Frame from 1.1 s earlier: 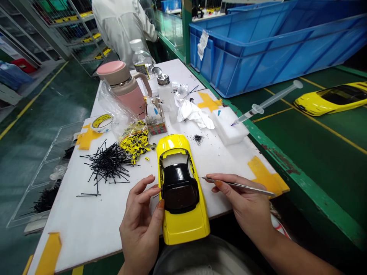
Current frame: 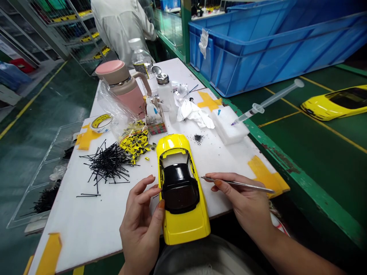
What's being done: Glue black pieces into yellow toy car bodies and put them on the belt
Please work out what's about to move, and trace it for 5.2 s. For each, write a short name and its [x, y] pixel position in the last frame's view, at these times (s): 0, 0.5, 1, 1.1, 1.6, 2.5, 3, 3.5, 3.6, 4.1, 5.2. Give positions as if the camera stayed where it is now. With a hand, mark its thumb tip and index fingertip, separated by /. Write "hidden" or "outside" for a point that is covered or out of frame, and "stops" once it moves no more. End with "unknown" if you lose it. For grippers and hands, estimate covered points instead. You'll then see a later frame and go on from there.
yellow toy car body: [181, 189] [181, 189] [181, 189] [181, 189] [181, 189] [181, 189] [182, 189] [189, 190] stops
metal tweezers: [238, 184] [239, 185] [239, 189] [240, 189] [239, 195] [238, 191] [238, 188] [239, 187] [239, 188] [238, 192] [238, 198]
left hand: [161, 201]/[160, 192] [161, 200]/[161, 193] [160, 201]/[161, 193] [161, 201]/[161, 193] [160, 202]/[160, 193] [161, 201]/[160, 192] [161, 203]/[161, 193] [164, 195]/[169, 184] [165, 194]/[170, 182] [165, 186]/[173, 173] [171, 180]/[180, 172]

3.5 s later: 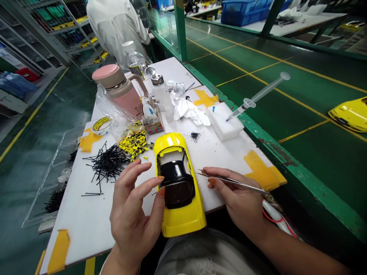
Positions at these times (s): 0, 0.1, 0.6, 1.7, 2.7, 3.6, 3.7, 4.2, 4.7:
metal tweezers: [232, 181] [232, 182] [231, 186] [231, 191] [230, 189] [245, 183] [243, 182] [234, 183] [232, 186]
left hand: [160, 191]/[162, 180] [161, 189]/[163, 177] [161, 182]/[166, 170] [166, 177]/[173, 168] [167, 175]/[173, 166] [198, 178]/[198, 176] [195, 178]/[197, 176] [171, 162]/[178, 162] [168, 162]/[174, 161]
right hand: [209, 176]/[206, 172] [209, 177]/[206, 172] [207, 180]/[203, 175] [210, 181]/[205, 176] [208, 182]/[204, 178] [220, 177]/[217, 174] [217, 176]/[214, 174] [211, 177]/[206, 176] [210, 179]/[205, 179]

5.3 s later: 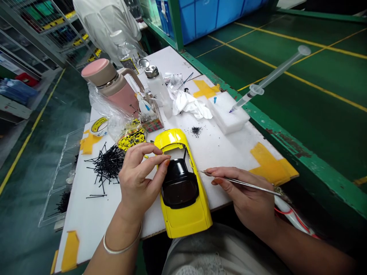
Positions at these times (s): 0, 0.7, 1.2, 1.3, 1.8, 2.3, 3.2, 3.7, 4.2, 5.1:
metal tweezers: [240, 183] [238, 184] [238, 184] [239, 184] [241, 185] [241, 185] [241, 186] [269, 121] hidden hidden
white wiping cloth: [191, 105] [191, 105] [191, 105] [191, 105] [191, 105] [191, 105] [191, 105] [191, 105] [184, 103] [200, 48]
left hand: [165, 161]/[170, 158] [165, 161]/[169, 158] [165, 160]/[170, 157] [165, 159]/[170, 157] [165, 159]/[171, 157] [165, 159]/[170, 157] [164, 158]/[169, 156] [158, 155]/[163, 154] [135, 150]/[141, 150] [132, 150]/[142, 151]
right hand: [216, 176]/[211, 175] [214, 178]/[209, 177] [213, 177]/[208, 178] [213, 177]/[208, 177] [214, 178]/[209, 178] [215, 178]/[211, 179] [215, 178]/[209, 179] [237, 125]/[221, 111] [187, 98]/[191, 90] [169, 14]/[176, 13]

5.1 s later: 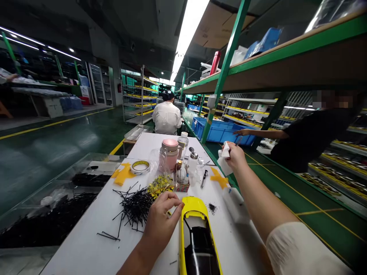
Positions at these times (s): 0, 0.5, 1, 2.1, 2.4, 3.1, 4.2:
metal tweezers: hidden hidden [239, 185] outside outside outside outside
white wiping cloth: [225, 159] [199, 159] [226, 190] [221, 257] stops
left hand: [181, 203]/[184, 207] [181, 202]/[184, 206] [184, 206]/[185, 207] [187, 212]/[189, 213] [187, 212]/[188, 214] [191, 216]/[192, 218] [190, 217]/[192, 220]
right hand: [216, 142]/[217, 142] [195, 155]/[196, 154] [227, 182]/[218, 183] [235, 274]/[215, 250] outside/[220, 253] outside/[217, 251] outside/[218, 253]

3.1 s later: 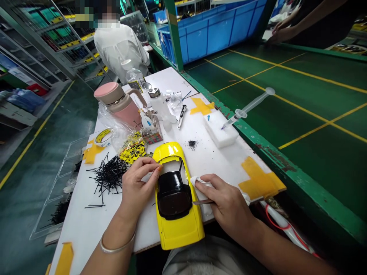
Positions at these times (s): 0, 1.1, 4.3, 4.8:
white wiping cloth: [199, 183] [200, 184] [212, 172] [212, 172]
left hand: [159, 167]/[162, 168] [158, 168]/[162, 169] [145, 174]/[149, 171] unknown

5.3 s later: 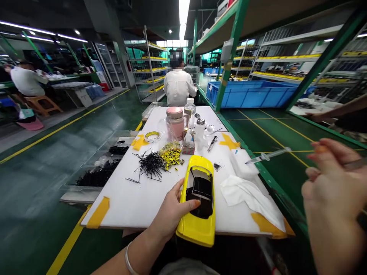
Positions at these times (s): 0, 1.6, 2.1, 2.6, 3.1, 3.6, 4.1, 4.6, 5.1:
metal tweezers: [353, 164] [286, 169] [296, 166] [262, 190] [216, 223] [224, 225] [231, 223] [254, 218] [268, 213]
clear glue syringe: [270, 156] [276, 176] [276, 175] [241, 195] [196, 220] [203, 223] [207, 222] [233, 218] [245, 216]
right hand: [302, 151]/[309, 142] [313, 170]/[265, 189] [331, 161]/[285, 191] unknown

